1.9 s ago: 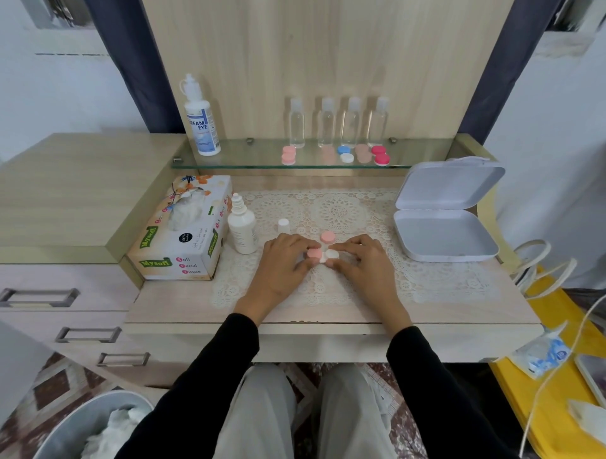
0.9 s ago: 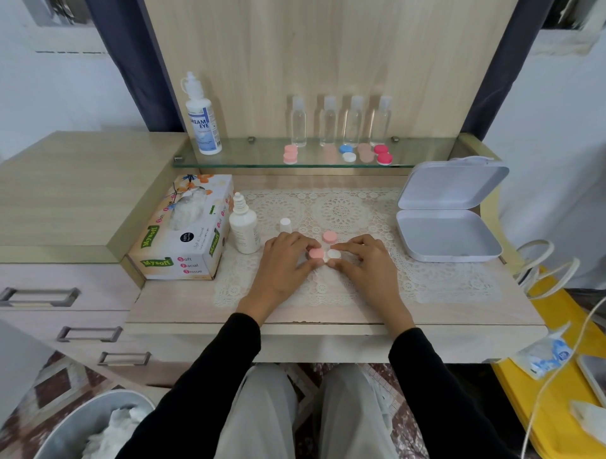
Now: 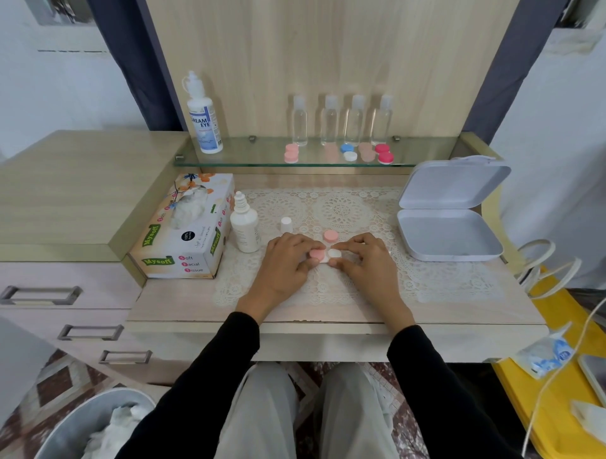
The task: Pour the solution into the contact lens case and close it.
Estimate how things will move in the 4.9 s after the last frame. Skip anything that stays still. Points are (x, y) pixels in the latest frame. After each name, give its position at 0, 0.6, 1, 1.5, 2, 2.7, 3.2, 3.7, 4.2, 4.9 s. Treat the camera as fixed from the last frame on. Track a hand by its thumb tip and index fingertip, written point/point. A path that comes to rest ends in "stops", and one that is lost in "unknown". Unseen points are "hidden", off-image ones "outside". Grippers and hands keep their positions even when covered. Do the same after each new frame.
pink lens case cap: (330, 236) (330, 236) (330, 236) (331, 236) (332, 249) stops
right hand: (329, 258)/(333, 244) (327, 258)/(333, 245) (326, 258)/(333, 241) (335, 241)/(329, 231) (335, 254)/(331, 244) (330, 256)/(329, 248) (324, 259)/(330, 249) (328, 259)/(328, 250) (327, 257)/(325, 249) (325, 259)/(333, 254)

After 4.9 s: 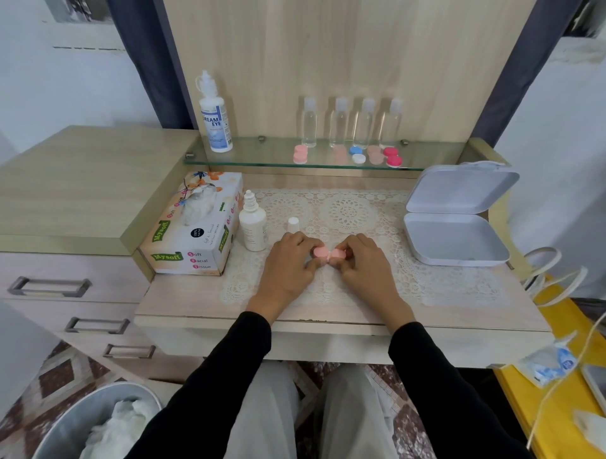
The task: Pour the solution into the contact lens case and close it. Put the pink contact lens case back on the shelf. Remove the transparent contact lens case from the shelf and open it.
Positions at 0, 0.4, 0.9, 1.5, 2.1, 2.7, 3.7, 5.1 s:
white-based pink contact lens case: (329, 256) (331, 250) (334, 243) (322, 153) stops
pink lens case cap: (320, 252) (326, 242) (330, 235) (321, 145) (324, 149) (321, 148) stops
pink lens case cap: (337, 254) (338, 253) (338, 246) (322, 155) (325, 156) (321, 155) stops
transparent contact lens case: (339, 155) (339, 155) (339, 155) hidden hidden hidden (340, 158) (326, 256)
translucent peach lens case cap: (339, 150) (339, 150) (339, 150) hidden hidden hidden hidden (318, 254)
translucent peach lens case cap: (340, 157) (340, 157) (340, 157) hidden hidden hidden hidden (335, 255)
left hand: (325, 256)/(321, 242) (315, 254)/(304, 231) (314, 254)/(302, 230) (314, 256)/(302, 229) (316, 255)/(303, 228) (315, 255)/(303, 228) (315, 255)/(303, 229) (316, 256)/(321, 237)
right hand: (331, 260)/(340, 255) (327, 258)/(343, 256) (335, 250)/(341, 250) (321, 159)/(331, 159) (322, 157)/(336, 155) (319, 156)/(332, 156) (328, 159)/(340, 148) (329, 262)/(329, 241)

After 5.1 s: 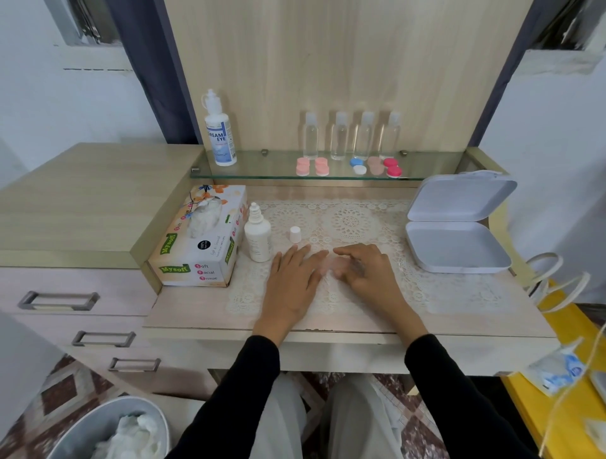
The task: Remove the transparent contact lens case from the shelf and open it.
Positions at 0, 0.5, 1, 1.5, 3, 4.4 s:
translucent peach lens case cap: (323, 263) (322, 267) (321, 266) (322, 265) (321, 263) (315, 250)
left hand: (321, 266)/(325, 247) (325, 267)/(321, 261) (323, 269)/(325, 253) (319, 268)/(327, 251) (329, 269)/(321, 248) (304, 258)/(316, 237)

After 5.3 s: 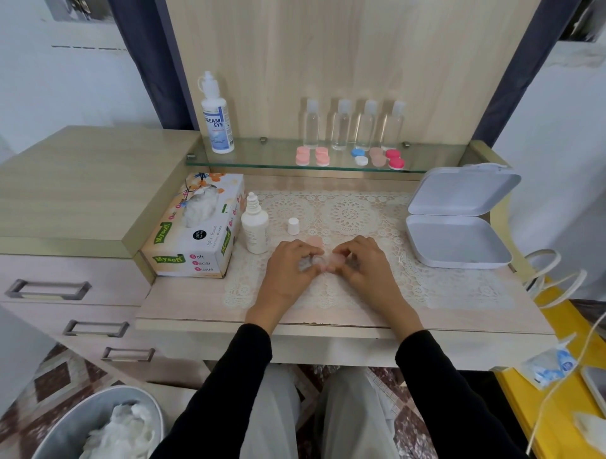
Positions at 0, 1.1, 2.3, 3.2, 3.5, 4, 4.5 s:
transparent contact lens case: (328, 263) (328, 262) (326, 263) (326, 262) (328, 260) (339, 254) (434, 232)
translucent peach lens case cap: (335, 260) (335, 258) (347, 248) (335, 245) stops
left hand: (327, 263)/(324, 250) (327, 265)/(323, 251) (326, 264)/(323, 250) (327, 263)/(319, 241) (325, 259)/(302, 230) stops
right hand: (327, 265)/(334, 256) (345, 267)/(329, 250) (352, 254)/(342, 242) (332, 266)/(332, 250) (334, 267)/(336, 252) (343, 258)/(348, 246) (428, 229)/(441, 225)

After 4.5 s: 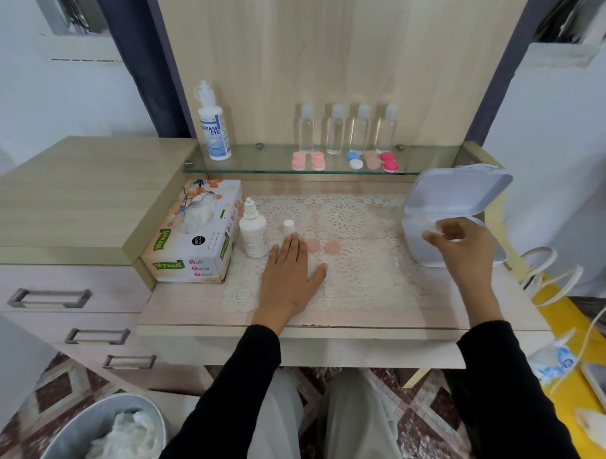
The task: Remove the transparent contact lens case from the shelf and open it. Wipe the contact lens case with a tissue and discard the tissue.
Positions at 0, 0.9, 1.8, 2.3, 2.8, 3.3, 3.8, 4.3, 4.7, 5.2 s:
transparent contact lens case: (429, 232) (437, 239) (338, 260) (330, 266) stops
left hand: (322, 262)/(299, 234) (322, 262)/(299, 233) (303, 258)/(299, 232) (301, 259)/(301, 237) (211, 214)/(223, 197) (210, 210)/(202, 207) (192, 202)/(203, 204) (195, 199)/(195, 196) (200, 196)/(191, 204) (193, 181)/(196, 184)
right hand: (423, 230)/(436, 225) (436, 245)/(437, 235) (342, 263)/(344, 250) (334, 272)/(339, 255) stops

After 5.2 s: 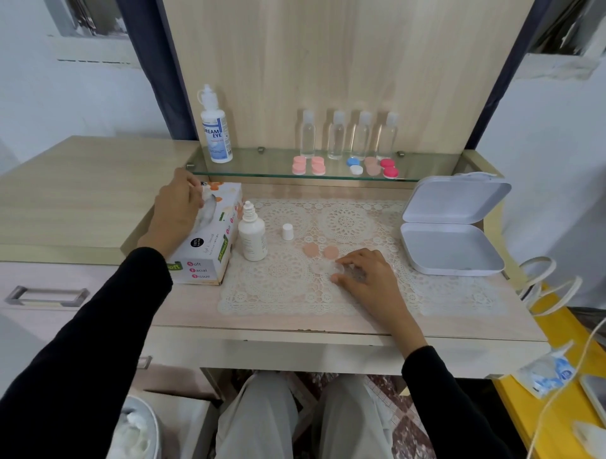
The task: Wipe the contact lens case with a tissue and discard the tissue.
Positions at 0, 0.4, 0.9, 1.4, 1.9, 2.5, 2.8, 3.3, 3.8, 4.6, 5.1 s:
white tissue: (205, 204) (203, 204) (199, 196) (194, 187) (190, 187) (203, 203) (197, 205) (198, 206) (187, 189) (299, 268) (316, 278)
left hand: (194, 183)/(196, 186) (203, 208)/(199, 186) (186, 174)/(181, 178) (166, 163)/(168, 159) (176, 164)/(168, 153) (190, 216)/(195, 198) (198, 203)/(200, 171) (188, 187)/(194, 186) (163, 154)/(169, 156) (299, 242)/(301, 250) (301, 260)/(315, 259)

